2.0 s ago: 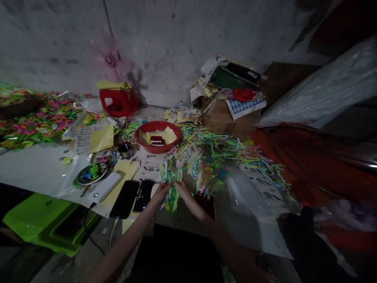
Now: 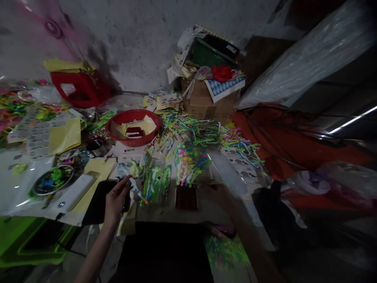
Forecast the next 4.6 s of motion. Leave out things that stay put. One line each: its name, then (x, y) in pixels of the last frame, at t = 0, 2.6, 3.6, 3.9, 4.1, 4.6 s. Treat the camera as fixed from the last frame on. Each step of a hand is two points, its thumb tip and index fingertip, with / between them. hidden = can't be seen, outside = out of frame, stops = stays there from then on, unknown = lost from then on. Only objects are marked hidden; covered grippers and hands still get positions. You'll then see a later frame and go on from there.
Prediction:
white and blue plastic toy piece: (139, 193) (172, 188) hidden hidden hidden hidden
left hand: (131, 183)/(129, 177) (169, 195)/(170, 193) (178, 230)/(183, 207) stops
right hand: (204, 184)/(202, 186) (192, 193)/(191, 195) (198, 191)/(194, 192) unknown

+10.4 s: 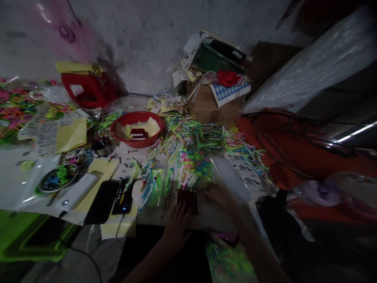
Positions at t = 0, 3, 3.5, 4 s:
left hand: (188, 231)/(192, 209) (175, 204)/(178, 200) (175, 201)/(179, 201) (141, 175)/(138, 177)
right hand: (200, 189)/(204, 194) (180, 192)/(179, 191) (185, 200)/(185, 200) (160, 189)/(152, 186)

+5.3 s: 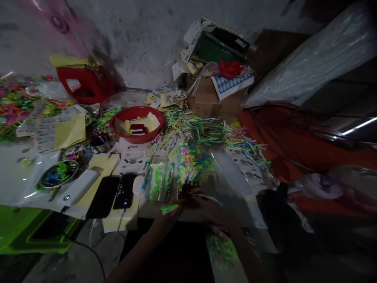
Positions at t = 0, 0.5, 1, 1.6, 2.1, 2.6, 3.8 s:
green plastic toy piece: (170, 209) (188, 219) (185, 199) (192, 198) hidden hidden hidden
white and teal plastic toy piece: (209, 199) (196, 186) hidden hidden hidden hidden hidden
blue plastic toy piece: hidden hidden (147, 177) (147, 177) (147, 177) (147, 177) (135, 206)
left hand: (180, 208)/(184, 205) (180, 213)/(189, 202) (181, 203)/(184, 193) (183, 200)/(186, 200) (178, 189)/(177, 186) (162, 185)/(161, 182) (139, 207)/(142, 210)

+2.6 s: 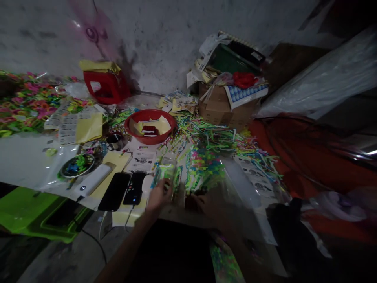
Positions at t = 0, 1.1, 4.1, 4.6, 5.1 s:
blue plastic toy piece: (156, 176) (151, 201) (202, 199) (200, 191) (202, 189)
left hand: (170, 186)/(170, 183) (154, 202)/(155, 206) (198, 198)/(201, 197) (198, 192)/(199, 190) (195, 191)/(197, 183)
right hand: (193, 195)/(195, 205) (170, 192)/(169, 185) (198, 188)/(195, 189) (192, 199)/(191, 194) (194, 200)/(191, 195)

